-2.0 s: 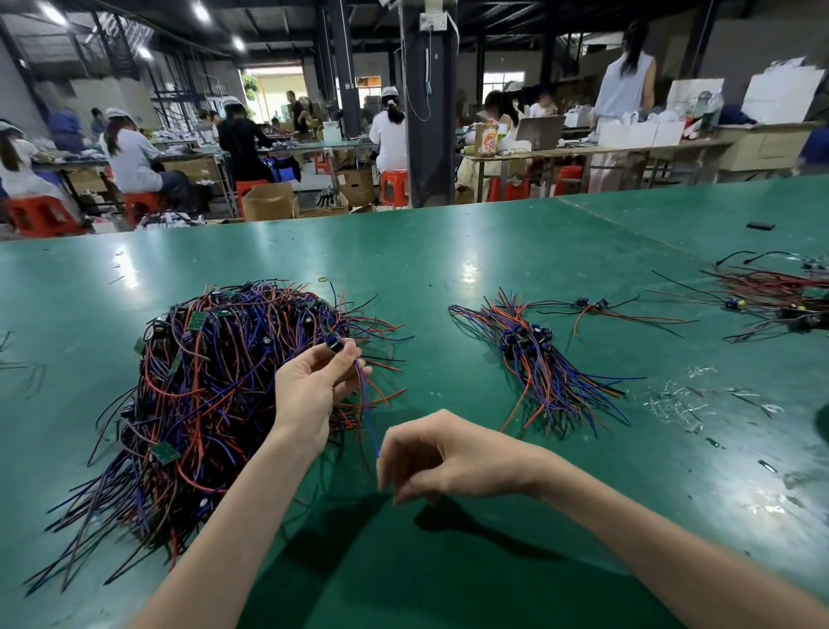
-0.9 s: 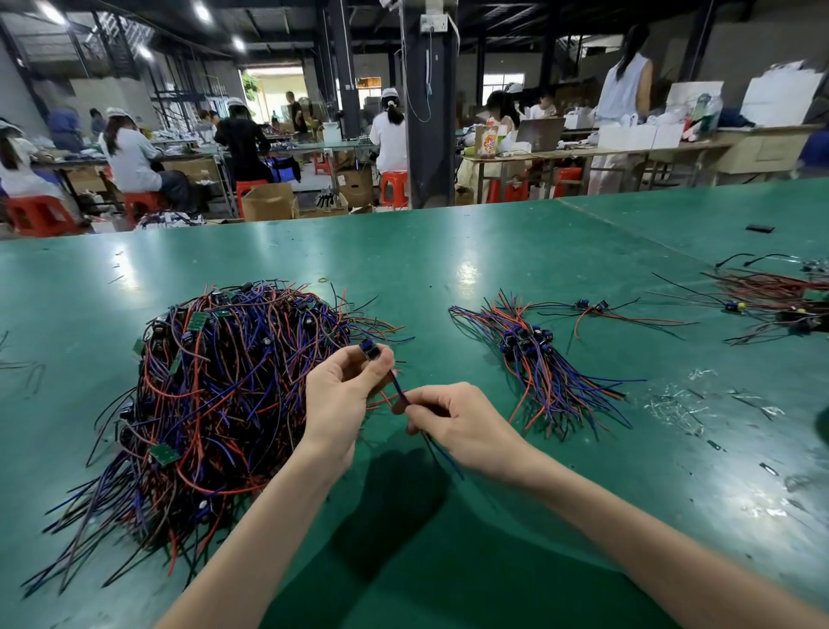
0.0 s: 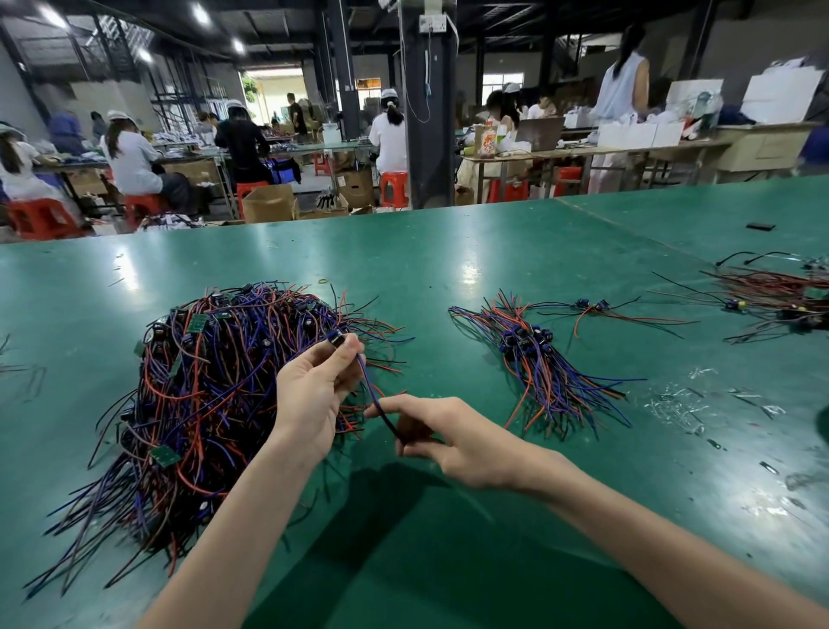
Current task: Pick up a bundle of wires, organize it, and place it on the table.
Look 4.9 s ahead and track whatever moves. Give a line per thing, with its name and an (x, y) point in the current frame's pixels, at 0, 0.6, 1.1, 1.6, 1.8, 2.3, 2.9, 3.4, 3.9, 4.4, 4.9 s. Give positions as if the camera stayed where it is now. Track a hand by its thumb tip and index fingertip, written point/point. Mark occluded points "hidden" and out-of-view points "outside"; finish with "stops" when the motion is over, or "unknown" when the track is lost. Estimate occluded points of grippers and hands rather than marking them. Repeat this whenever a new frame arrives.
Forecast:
small circuit board with red, black and blue wires: (342, 342) (332, 343) (333, 336) (366, 350) (387, 364) (454, 248) (536, 338) (542, 339) hidden hidden hidden
left hand: (354, 339)/(352, 340) (344, 339)/(340, 341) (348, 334)/(348, 331) (385, 353)/(384, 354) (407, 368)/(407, 371) (397, 361)/(420, 374) (406, 372)/(422, 374) (410, 379)/(427, 380) (413, 388)/(429, 387) (242, 293)/(253, 272) (301, 303)/(306, 298)
right hand: (401, 439)/(368, 403) (411, 436)/(379, 418) (418, 450)/(409, 448) (422, 481)/(409, 480) (446, 478)/(432, 476) (494, 282)/(479, 270) (576, 387)/(560, 383) (579, 328)/(590, 347) (542, 333)/(553, 320) (449, 384)/(441, 373) (454, 390)/(444, 379)

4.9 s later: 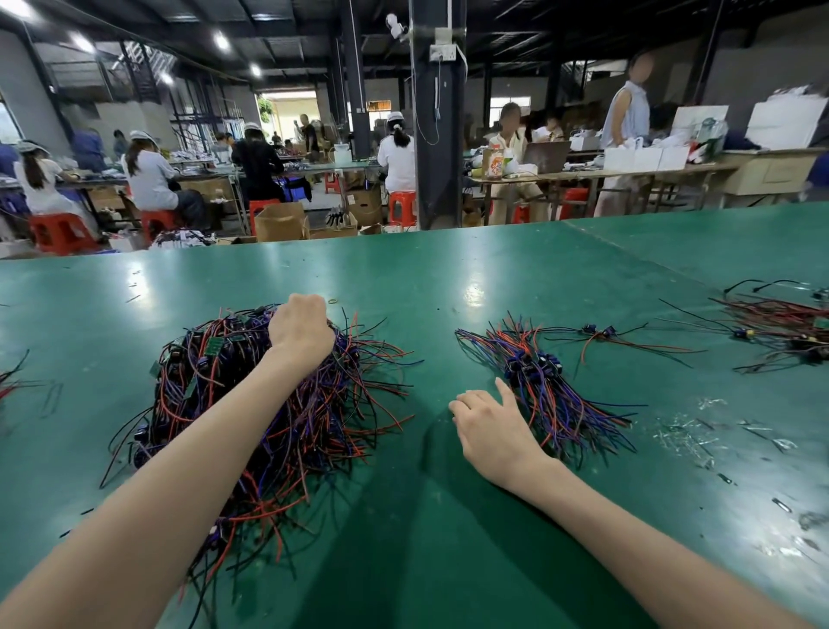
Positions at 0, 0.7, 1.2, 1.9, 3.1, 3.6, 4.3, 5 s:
small circuit board with red, black and blue wires: hidden (402, 367) (427, 399) (434, 411) (431, 438) (435, 447) stops
left hand: (312, 327)/(316, 322) (399, 367)/(402, 358) (430, 406)/(436, 398) (445, 423)/(439, 412) (445, 415)/(440, 438) (448, 441)/(443, 447) stops
right hand: (461, 417)/(451, 405) (448, 397)/(436, 393) (436, 390)/(422, 391) (435, 398)/(435, 400) (490, 354)/(485, 360) (498, 349)/(498, 366) (502, 348)/(503, 361) (501, 343)/(503, 354)

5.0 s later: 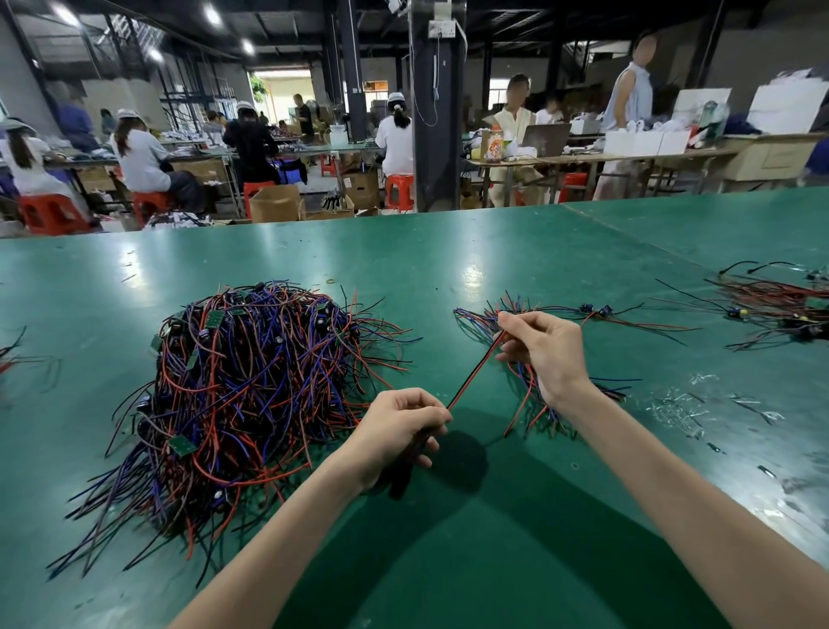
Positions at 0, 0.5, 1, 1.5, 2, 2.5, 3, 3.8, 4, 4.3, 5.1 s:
small circuit board with red, black and blue wires: (438, 420) (444, 422) (428, 386) (445, 376) (438, 371) (445, 363) (471, 343) (507, 332) (511, 324) (511, 321) (514, 317)
left hand: (449, 414)/(447, 418) (456, 419)/(452, 423) (431, 379)/(439, 384) (444, 398)/(454, 401) (440, 395)/(449, 396) (443, 397)/(452, 406) (457, 408)/(470, 418) (441, 418)/(461, 426) (434, 407)/(445, 414) (444, 412)/(453, 432) (446, 405)/(448, 426)
right hand: (499, 317)/(502, 328) (501, 329)/(503, 336) (425, 371)/(425, 383) (447, 352)/(441, 360) (432, 376)/(431, 365) (439, 368)/(440, 358) (456, 358)/(463, 338) (488, 342)/(499, 328) (495, 335)/(506, 322) (494, 331)/(506, 319) (500, 326)/(510, 316)

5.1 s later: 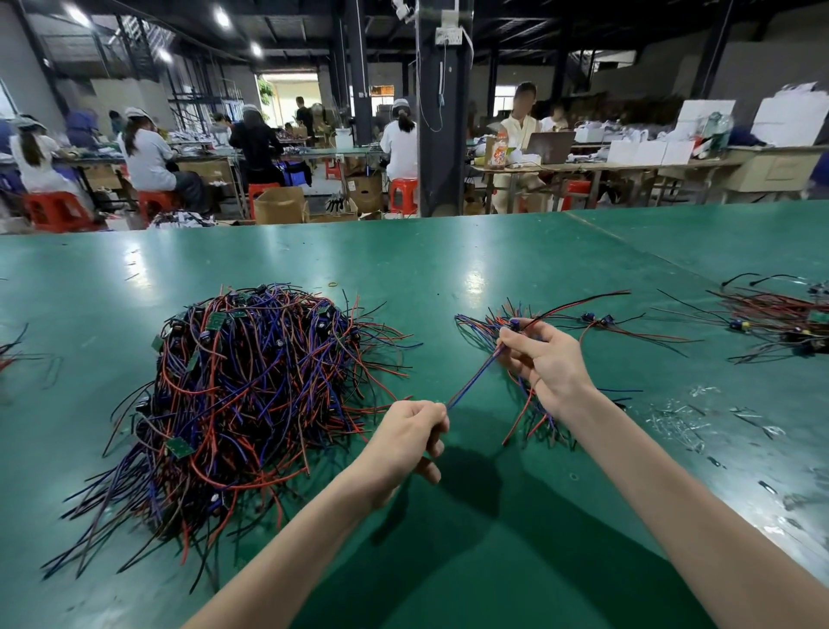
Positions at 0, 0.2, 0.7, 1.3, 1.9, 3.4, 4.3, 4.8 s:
small circuit board with red, black and blue wires: (514, 326) (514, 324) (505, 334) (503, 325) (526, 343) hidden hidden hidden
left hand: (445, 412)/(446, 433) (462, 425)/(459, 448) (475, 437)/(473, 461) (486, 428)/(495, 449) (465, 426)/(482, 441) (377, 382)/(369, 349) (318, 341)/(322, 322) (354, 363)/(373, 349)
right hand: (500, 334)/(510, 324) (499, 331)/(511, 321) (491, 345)/(501, 332) (493, 333)/(500, 332) (519, 344)/(522, 339) (425, 389)/(429, 363) (423, 358)/(412, 358) (338, 330)/(350, 329)

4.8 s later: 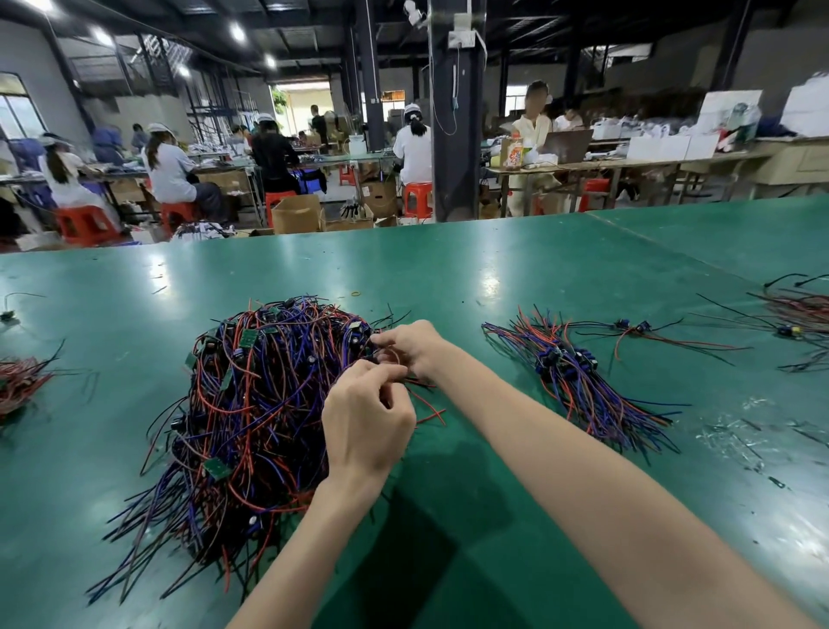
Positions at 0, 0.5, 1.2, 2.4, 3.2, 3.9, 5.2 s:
small circuit board with red, black and blue wires: (372, 342) (444, 324) (453, 387) (457, 424) (457, 440) (473, 456) (463, 454)
left hand: (390, 381)/(408, 366) (353, 352)/(364, 335) (445, 375)/(460, 381) (450, 400)/(453, 411) (471, 407)/(460, 418) (485, 450)/(487, 448) (471, 440)/(482, 457)
right hand: (368, 344)/(380, 343) (431, 336)/(447, 314) (456, 384)/(433, 367) (453, 403)/(455, 412) (462, 385)/(467, 398) (512, 351)/(514, 359) (520, 348)/(514, 361)

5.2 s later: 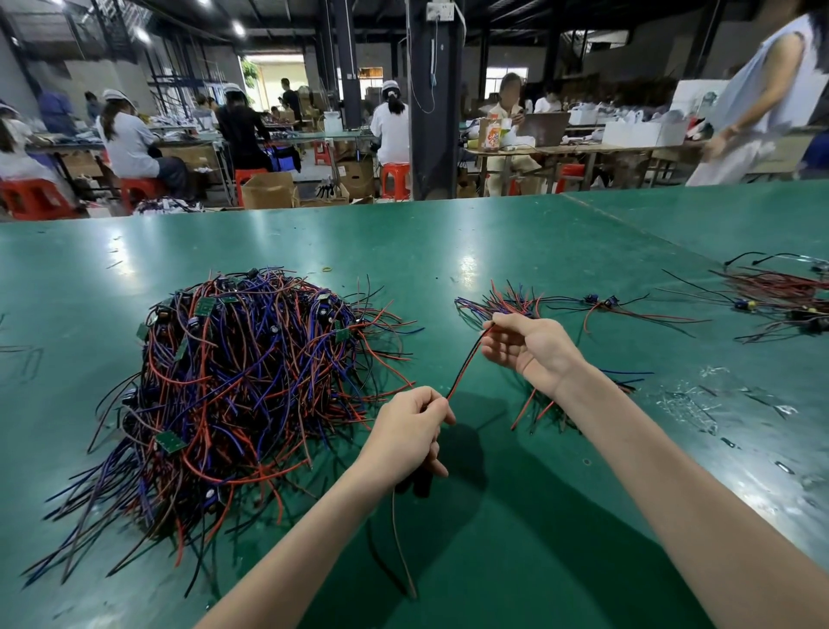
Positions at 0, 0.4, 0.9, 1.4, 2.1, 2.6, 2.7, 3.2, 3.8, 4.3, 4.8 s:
small circuit board with red, black and blue wires: (433, 420) (429, 420) (433, 418) (438, 418) (442, 419) (445, 421) (444, 421) (444, 420) (447, 419) (445, 416) (430, 399)
left hand: (440, 405)/(451, 422) (440, 403)/(451, 420) (439, 406)/(452, 420) (447, 403)/(458, 423) (452, 406)/(463, 425) (455, 407)/(468, 426) (455, 406)/(468, 427) (457, 404)/(463, 427) (461, 405)/(464, 426) (459, 403)/(461, 421) (440, 379)/(450, 398)
right hand: (491, 316)/(484, 329) (485, 317)/(490, 333) (489, 314)/(498, 336) (488, 319)/(492, 323) (489, 325)/(494, 329) (492, 324)/(498, 326) (491, 325)/(500, 327) (491, 326)/(495, 327) (495, 309)/(506, 323) (499, 323)/(508, 329) (477, 304)/(453, 337)

